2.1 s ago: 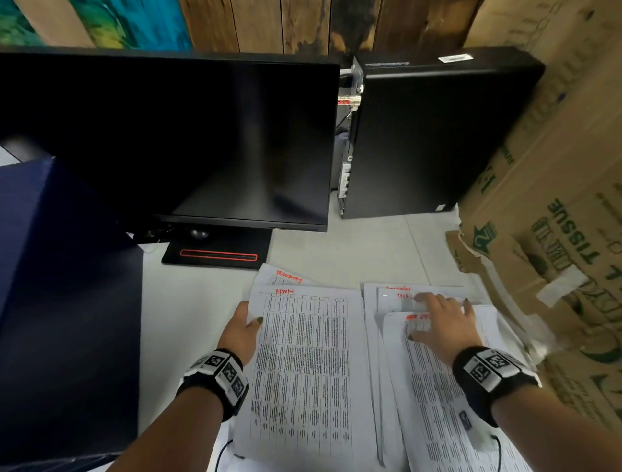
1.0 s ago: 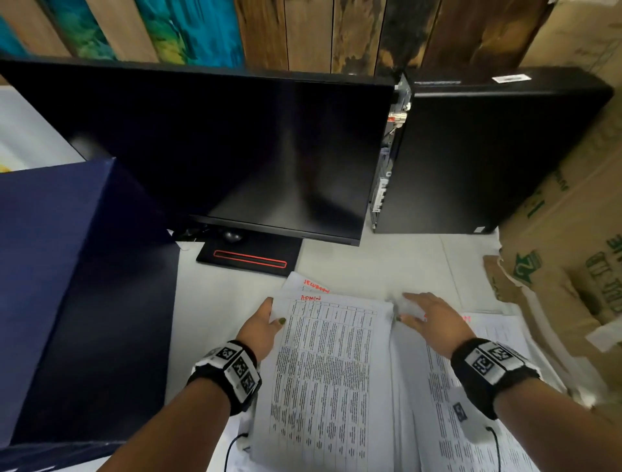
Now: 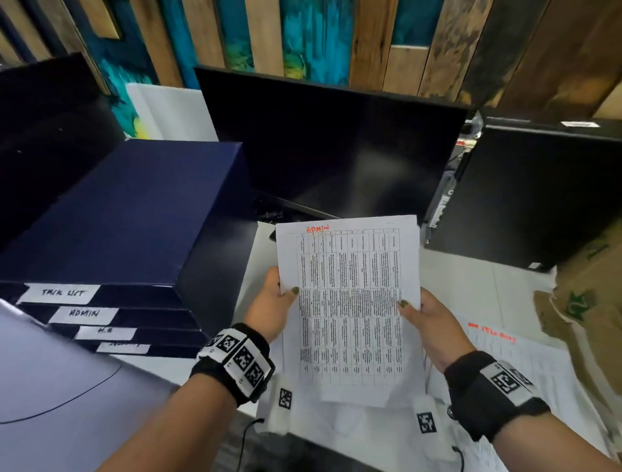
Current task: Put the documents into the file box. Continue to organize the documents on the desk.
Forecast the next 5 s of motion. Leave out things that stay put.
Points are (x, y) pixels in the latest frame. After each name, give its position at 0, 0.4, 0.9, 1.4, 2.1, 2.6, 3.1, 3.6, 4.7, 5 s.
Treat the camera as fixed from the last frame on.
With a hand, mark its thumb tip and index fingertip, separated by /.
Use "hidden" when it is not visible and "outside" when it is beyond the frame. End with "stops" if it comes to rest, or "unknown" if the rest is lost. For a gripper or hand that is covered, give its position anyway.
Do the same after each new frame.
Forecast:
printed papers marked ADMIN: (350, 307) (308, 315) (131, 372) (114, 429) (110, 365) (111, 324) hidden hidden hidden hidden
printed papers with scribble and SECURITY heading: (530, 380) (530, 380) (530, 380) (530, 380) (530, 380) (530, 380) (530, 380) (530, 380) (530, 380) (481, 393)
left hand: (294, 286)/(296, 269) (244, 295)/(248, 271) (57, 337)/(74, 319) (55, 389)/(72, 381) (31, 401)/(57, 382) (55, 327)/(61, 311) (95, 310)/(103, 306) (117, 342)/(139, 315) (325, 343)/(297, 307) (308, 331)/(297, 324)
right hand: (398, 298)/(392, 284) (354, 307)/(354, 280) (178, 360)/(200, 325) (164, 412)/(168, 391) (155, 334)/(174, 329) (163, 338)/(170, 325) (143, 316)/(136, 300) (143, 350)/(140, 320) (484, 427)/(559, 402) (472, 412)/(534, 377)

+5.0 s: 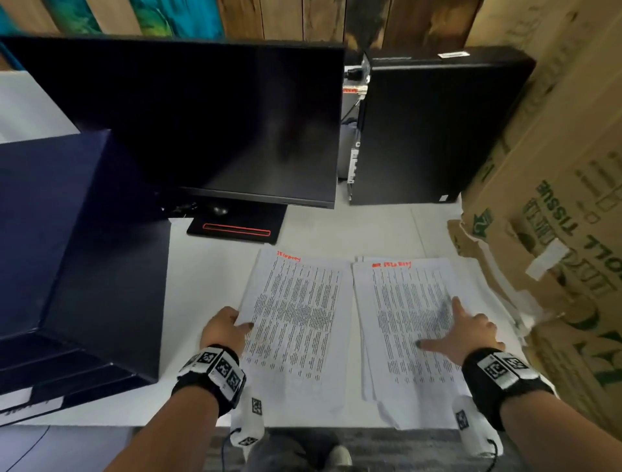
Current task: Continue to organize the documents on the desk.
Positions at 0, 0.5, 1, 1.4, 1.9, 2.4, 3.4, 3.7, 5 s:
printed papers marked SECURITY: (296, 321) (254, 262) (346, 333) (349, 344) (347, 356) (342, 348) (353, 356) (321, 347) (278, 282)
printed papers with scribble and SECURITY heading: (413, 329) (369, 318) (353, 259) (361, 263) (357, 278) (365, 279) hidden hidden hidden
printed papers marked TASKLIST: hidden hidden hidden hidden (352, 264) (352, 264) (383, 272) (414, 324) (399, 294)
left hand: (250, 321)/(237, 316) (192, 280)/(195, 272) (293, 327)/(293, 334) (297, 296)/(284, 276) (310, 293)/(316, 281) (310, 297)/(316, 288) (321, 294)/(318, 292) (288, 280)/(287, 270) (240, 248)/(236, 250)
right hand: (414, 344)/(457, 297) (387, 326)/(423, 288) (410, 328)/(408, 312) (416, 342)/(412, 335) (437, 315)/(417, 296) (404, 284)/(403, 282) (429, 306)/(426, 296) (463, 297)/(471, 282) (364, 292)/(361, 283)

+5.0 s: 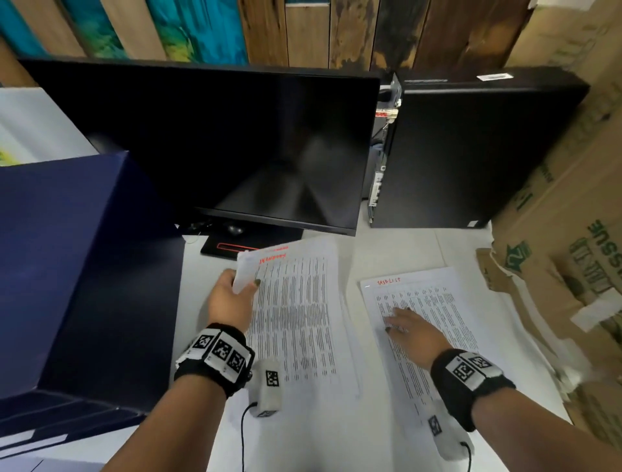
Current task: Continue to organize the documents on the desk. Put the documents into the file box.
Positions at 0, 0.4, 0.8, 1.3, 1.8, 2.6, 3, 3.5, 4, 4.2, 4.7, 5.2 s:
printed papers marked SECURITY: (294, 316) (273, 257) (320, 273) (326, 308) (300, 330) outside outside outside outside outside (85, 432) (84, 431)
printed papers marked TASKLIST: (426, 336) (409, 347) stops
left hand: (255, 279)/(251, 280) (203, 246)/(187, 226) (236, 308)/(229, 286) (266, 328)/(262, 311) (227, 321)/(233, 299) outside outside outside outside outside (31, 451)/(24, 448) outside/(16, 440)
right hand: (386, 328)/(382, 316) (348, 346)/(347, 314) (394, 298)/(393, 280) (394, 319)/(392, 305) (370, 300)/(374, 268) (239, 389)/(233, 384) outside outside (134, 423)/(145, 432) (122, 461)/(123, 453) (123, 447)/(140, 422) (94, 462)/(113, 421)

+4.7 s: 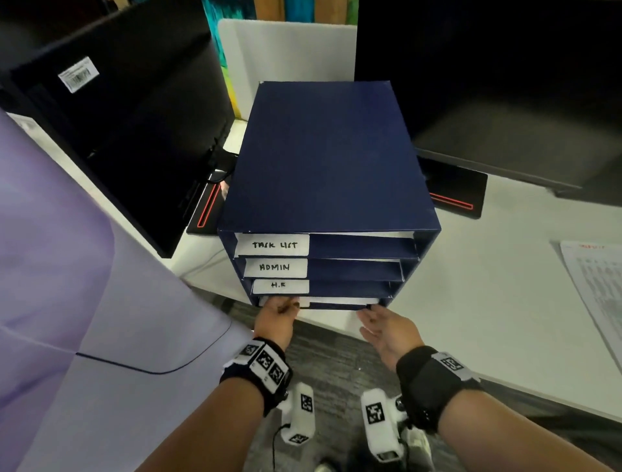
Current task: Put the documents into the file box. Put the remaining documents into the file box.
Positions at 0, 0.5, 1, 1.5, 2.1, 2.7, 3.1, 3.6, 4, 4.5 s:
printed papers marked TASKLIST: (598, 287) (598, 287) (598, 287) (598, 287) outside outside outside (485, 374) (355, 339) (330, 284)
left hand: (297, 305)/(299, 300) (293, 336)/(290, 294) (304, 316)/(298, 288) (442, 315)/(430, 296) (487, 294)/(474, 295) (496, 320)/(477, 315) (478, 336)/(479, 323) (370, 363)/(357, 350) (269, 348)/(245, 319) (258, 292)/(267, 280)
right hand: (368, 320)/(367, 309) (347, 324)/(350, 302) (356, 327)/(353, 308) (556, 314)/(534, 302) (574, 334)/(546, 308) (576, 309)/(575, 318) (552, 319)/(541, 295) (457, 331)/(440, 321) (400, 294)/(382, 280) (380, 285)/(371, 280)

